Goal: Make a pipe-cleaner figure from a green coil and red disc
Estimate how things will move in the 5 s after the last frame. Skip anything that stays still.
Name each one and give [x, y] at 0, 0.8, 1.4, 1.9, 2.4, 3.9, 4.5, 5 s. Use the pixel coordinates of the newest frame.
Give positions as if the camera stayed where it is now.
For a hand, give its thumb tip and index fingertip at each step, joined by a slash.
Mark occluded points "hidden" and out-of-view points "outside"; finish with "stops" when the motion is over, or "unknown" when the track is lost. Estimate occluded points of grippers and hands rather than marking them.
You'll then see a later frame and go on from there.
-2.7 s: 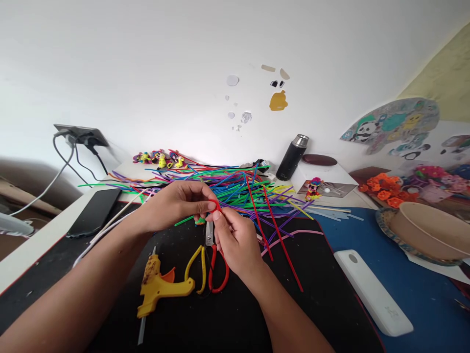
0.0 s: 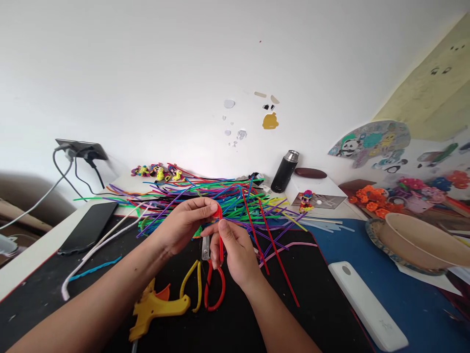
red pipe-cleaner disc with tail: [218, 212] [217, 208] [218, 217] [217, 218] [212, 220] [217, 215] stops
green pipe-cleaner coil: [197, 232] [197, 232] [197, 232] [197, 232] [199, 227] [210, 217] stops
left hand: [222, 206]/[217, 212] [218, 205]/[212, 209] [222, 215]/[218, 220] [212, 209]/[206, 211] [202, 232]/[191, 236] [209, 220]/[210, 218] [210, 220]/[211, 216] [212, 221]/[215, 216]
right hand: [222, 216]/[200, 237] [223, 212]/[210, 233] [218, 215]/[215, 230] [219, 215]/[218, 227] [215, 215]/[216, 229] [220, 209]/[220, 223] stops

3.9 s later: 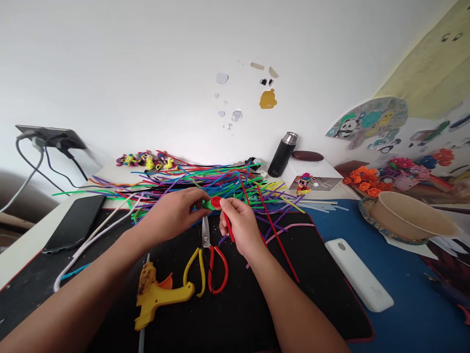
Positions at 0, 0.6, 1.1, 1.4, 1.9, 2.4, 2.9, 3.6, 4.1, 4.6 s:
left hand: [207, 208]/[208, 205] [209, 208]/[209, 203] [211, 208]/[214, 204] [214, 208]/[219, 200] [222, 202]/[220, 202] [222, 201]/[218, 204] [219, 199]/[214, 205] [213, 199]/[211, 203] [211, 198]/[210, 200] [214, 200]/[212, 203]
right hand: [219, 197]/[219, 211] [219, 197]/[219, 211] [219, 197]/[219, 212] [220, 196]/[219, 211] [217, 198]/[218, 213] [218, 197]/[219, 214] [214, 199]/[217, 216] [211, 203]/[215, 217] [213, 202]/[214, 216] [214, 200]/[212, 216]

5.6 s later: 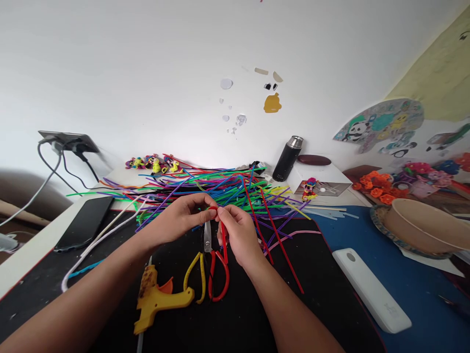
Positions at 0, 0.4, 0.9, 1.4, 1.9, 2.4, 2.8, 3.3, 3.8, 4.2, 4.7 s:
green pipe-cleaner coil: hidden hidden [211, 204] [210, 207] [209, 210] [208, 212] [207, 213] [208, 212] [206, 214] hidden hidden
left hand: [221, 211]/[218, 215] [219, 205]/[217, 210] [220, 212]/[225, 207] [220, 207]/[224, 210] [216, 203]/[219, 207] [215, 205]/[216, 208] [216, 206]/[216, 209] [216, 204]/[216, 205] [214, 205]/[213, 208] [213, 202]/[212, 209] [215, 206]/[213, 211]
right hand: [217, 206]/[218, 221] [213, 207]/[214, 220] [215, 206]/[219, 220] [211, 207]/[215, 222] [215, 206]/[215, 222] [217, 205]/[218, 223] [216, 206]/[217, 223] [212, 207]/[215, 224] [209, 211]/[210, 226] [209, 208]/[210, 224] [205, 214]/[208, 228]

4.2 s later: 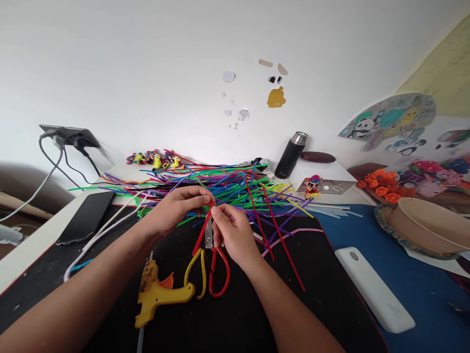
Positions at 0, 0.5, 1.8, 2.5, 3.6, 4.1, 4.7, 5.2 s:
red pipe-cleaner disc with tail: [211, 205] [212, 206] [218, 196] [210, 202] [201, 212] [204, 208] [200, 206] [200, 206]
left hand: [214, 198]/[213, 205] [216, 202]/[215, 207] [204, 216]/[207, 209] [195, 218]/[199, 215] [204, 209]/[204, 212] [208, 203]/[205, 208] [207, 202]/[200, 209] [204, 205]/[197, 211]
right hand: [210, 204]/[211, 220] [206, 210]/[209, 224] [217, 201]/[216, 218] [209, 207]/[210, 223] [200, 218]/[203, 232] [201, 214]/[203, 229] [206, 209]/[207, 227] [206, 208]/[209, 226]

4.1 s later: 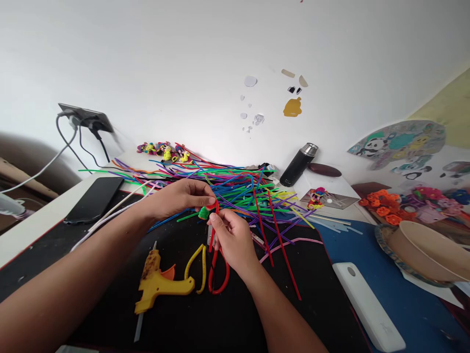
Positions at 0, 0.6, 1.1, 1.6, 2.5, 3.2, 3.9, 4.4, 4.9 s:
red pipe-cleaner disc with tail: [213, 205] [210, 203] [210, 203] [200, 202] [182, 160] [177, 153] [196, 166] [206, 174] [209, 179]
yellow hot glue gun: [156, 283] [156, 283] [156, 283] [156, 283] [154, 285] [165, 257] [220, 209] [238, 200] [244, 200]
left hand: [219, 200]/[213, 205] [219, 200]/[208, 205] [215, 202]/[206, 207] [206, 202]/[199, 205] [186, 156]/[181, 161] [180, 151]/[176, 157] [199, 163]/[192, 169] [210, 173]/[204, 179] [214, 177]/[206, 184]
right hand: [210, 211]/[210, 225] [216, 206]/[214, 224] [216, 206]/[216, 224] [214, 208]/[214, 225] [146, 313]/[166, 271] [164, 273]/[165, 259] [212, 211]/[205, 221] [235, 200]/[219, 210] [241, 199]/[223, 211]

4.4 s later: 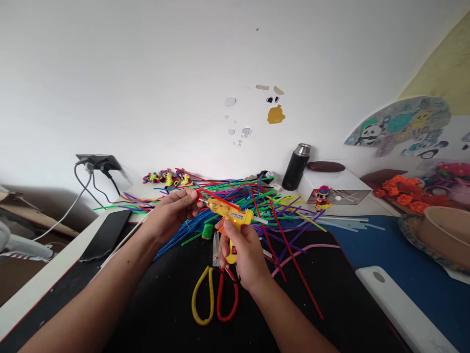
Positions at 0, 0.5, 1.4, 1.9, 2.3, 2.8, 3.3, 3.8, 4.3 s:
left hand: [200, 193]/[198, 200] [204, 197]/[200, 205] [207, 199]/[198, 204] stops
right hand: [225, 217]/[216, 229] [229, 215]/[219, 229] [228, 215]/[221, 238] [227, 215]/[222, 242] [227, 217]/[223, 246] stops

